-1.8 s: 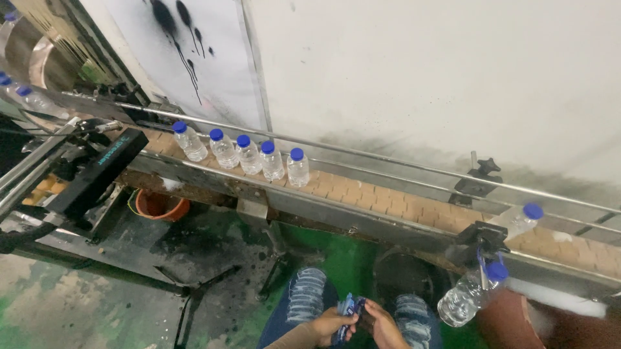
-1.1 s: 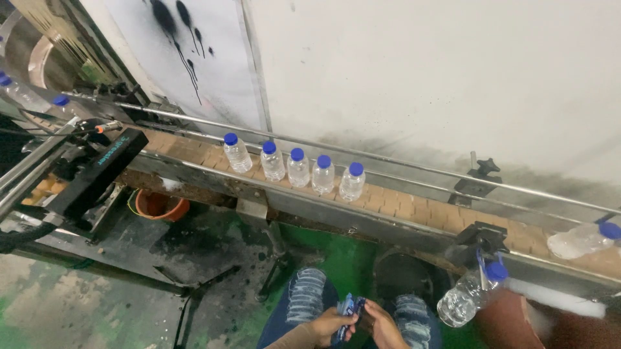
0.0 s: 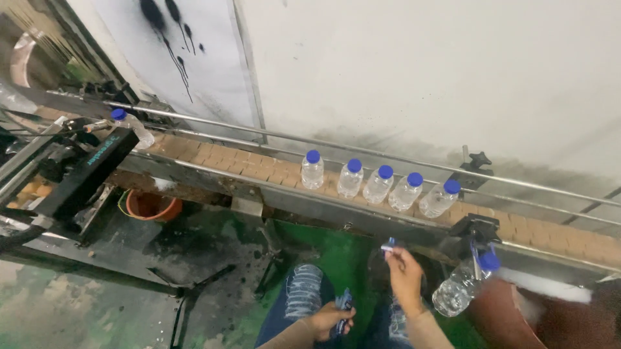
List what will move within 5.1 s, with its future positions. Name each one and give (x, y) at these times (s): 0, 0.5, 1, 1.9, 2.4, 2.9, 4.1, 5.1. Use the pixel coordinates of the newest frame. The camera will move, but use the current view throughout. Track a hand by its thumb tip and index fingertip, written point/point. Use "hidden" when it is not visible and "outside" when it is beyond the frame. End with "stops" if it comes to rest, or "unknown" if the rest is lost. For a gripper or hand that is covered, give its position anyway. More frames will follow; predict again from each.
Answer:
blue label sleeve: (388, 248) (421, 183) (455, 206) (589, 223) (589, 223) hidden hidden hidden
blue label sleeve: hidden hidden hidden hidden (359, 250) (348, 151) (572, 232) (572, 232)
left hand: (357, 310)/(354, 312) (353, 310)/(351, 312) (355, 305)/(350, 313) (349, 302)/(346, 308) (340, 291)/(342, 301) (346, 294)/(348, 310) (354, 309)/(341, 304) (349, 305)/(352, 303)
right hand: (388, 255)/(386, 250) (422, 186)/(429, 172) (452, 215)/(460, 187) (343, 310)/(347, 305) (354, 251)/(349, 252) (339, 163)/(341, 161) (347, 307)/(352, 303) (350, 312)/(350, 317)

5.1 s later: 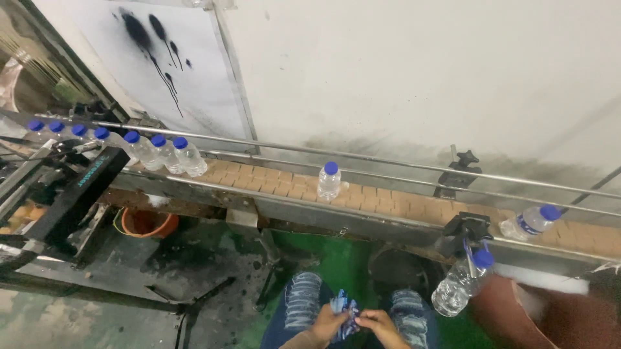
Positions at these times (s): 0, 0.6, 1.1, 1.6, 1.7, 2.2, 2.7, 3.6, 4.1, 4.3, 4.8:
bundle of blue label sleeves: (343, 313) (339, 316) (343, 326) (344, 319) (345, 318) (347, 316) (337, 306) (338, 311) (340, 307) (338, 306) (334, 308)
blue label sleeve: hidden (370, 297) (357, 256) (341, 204) (335, 180) (351, 186) (544, 215) stops
blue label sleeve: hidden hidden hidden hidden hidden hidden hidden (397, 170) (486, 184) (539, 192) (539, 192)
left hand: (353, 311)/(355, 308) (353, 313)/(352, 314) (359, 323)/(358, 333) (350, 320)/(356, 316) (353, 318)/(356, 321) (357, 320)/(357, 315) (350, 301)/(346, 295) (342, 306)/(349, 304) (351, 308)/(350, 307) (349, 301)/(347, 301) (343, 296)/(347, 298)
right hand: (354, 318)/(355, 323) (371, 293)/(372, 298) (349, 307)/(352, 289) (336, 207)/(337, 207) (326, 186)/(329, 180) (359, 185)/(341, 168) (350, 266)/(355, 249) (382, 186)/(385, 160) (408, 199)/(416, 168) (354, 275)/(360, 254) (385, 234)/(383, 238)

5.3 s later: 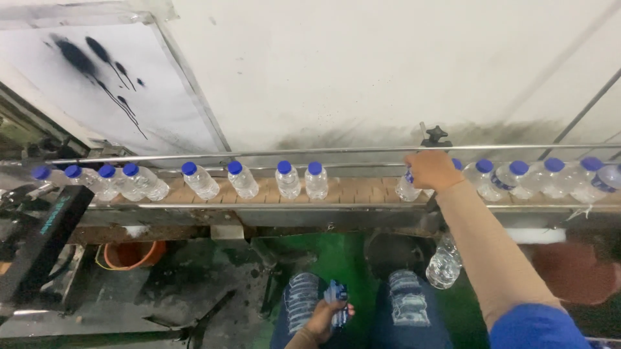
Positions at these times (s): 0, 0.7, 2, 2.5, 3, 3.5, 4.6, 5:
blue label sleeve: (411, 176) (613, 177) (613, 177) (613, 177) hidden hidden hidden hidden
blue label sleeve: hidden hidden hidden (335, 285) (357, 171) (519, 184) stops
blue label sleeve: hidden hidden hidden hidden hidden hidden (350, 171) (385, 187)
left hand: (345, 300)/(348, 299) (341, 295)/(339, 291) (346, 299)/(344, 292) (332, 286)/(336, 287) (336, 292)/(341, 298) (343, 297)/(340, 294) (332, 295)/(337, 291) (340, 299)/(340, 293)
right hand: (418, 179)/(410, 169) (340, 299)/(344, 287) (377, 183)/(379, 170) (337, 281)/(331, 286) (357, 181)/(350, 151) (378, 186)/(377, 160) (352, 177)/(348, 147) (388, 197)/(383, 168)

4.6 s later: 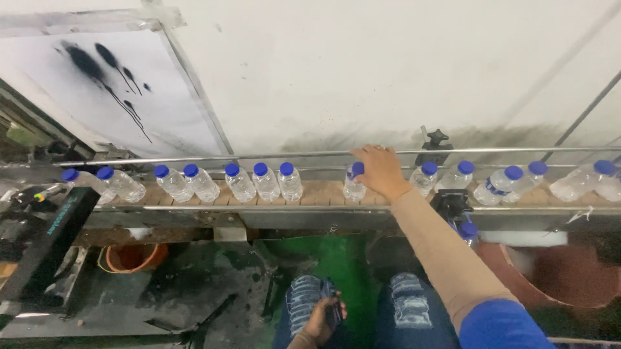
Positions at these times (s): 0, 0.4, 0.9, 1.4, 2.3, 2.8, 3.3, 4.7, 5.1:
blue label sleeve: (353, 173) (387, 188) (582, 175) (582, 175) (582, 175) (582, 175) hidden hidden hidden
blue label sleeve: hidden hidden (341, 288) (347, 159) (497, 171) (497, 171) (497, 171) hidden hidden
blue label sleeve: hidden hidden hidden hidden (337, 285) (352, 176) (378, 182) (514, 182) (514, 182)
blue label sleeve: hidden hidden hidden hidden hidden hidden hidden (321, 171) (364, 188)
right hand: (354, 179)/(350, 149) (390, 199)/(385, 171) (336, 298)/(341, 299) (346, 169)/(348, 168) (332, 297)/(341, 285) (340, 185)/(340, 186) (380, 191)/(376, 186) (328, 171)/(313, 158) (367, 205)/(361, 180)

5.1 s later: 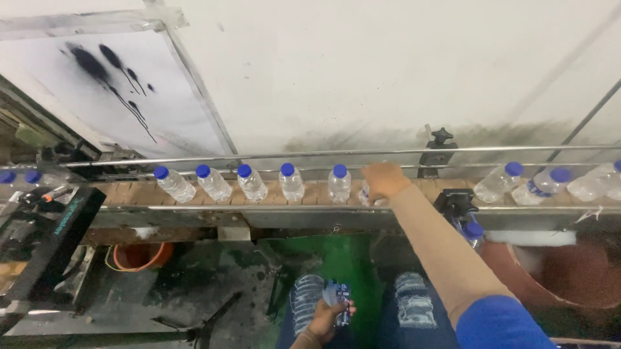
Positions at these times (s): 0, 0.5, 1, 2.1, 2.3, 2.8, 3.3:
blue label sleeve: (368, 189) (585, 166) (585, 166) (585, 166) (585, 166) (585, 166) hidden
blue label sleeve: hidden (342, 293) (332, 169) (434, 182) stops
blue label sleeve: hidden hidden hidden (340, 288) (334, 284) (342, 280) (431, 173)
left hand: (348, 302)/(348, 301) (338, 292)/(338, 289) (335, 288)/(339, 298) (344, 295)/(338, 287) (339, 289)/(337, 284) (340, 293)/(336, 291) (332, 290)/(339, 288)
right hand: (371, 206)/(366, 180) (341, 301)/(347, 302) (328, 177)/(327, 176) (338, 298)/(345, 288) (336, 293)/(340, 287) (345, 272)/(342, 275) (431, 178)/(429, 158)

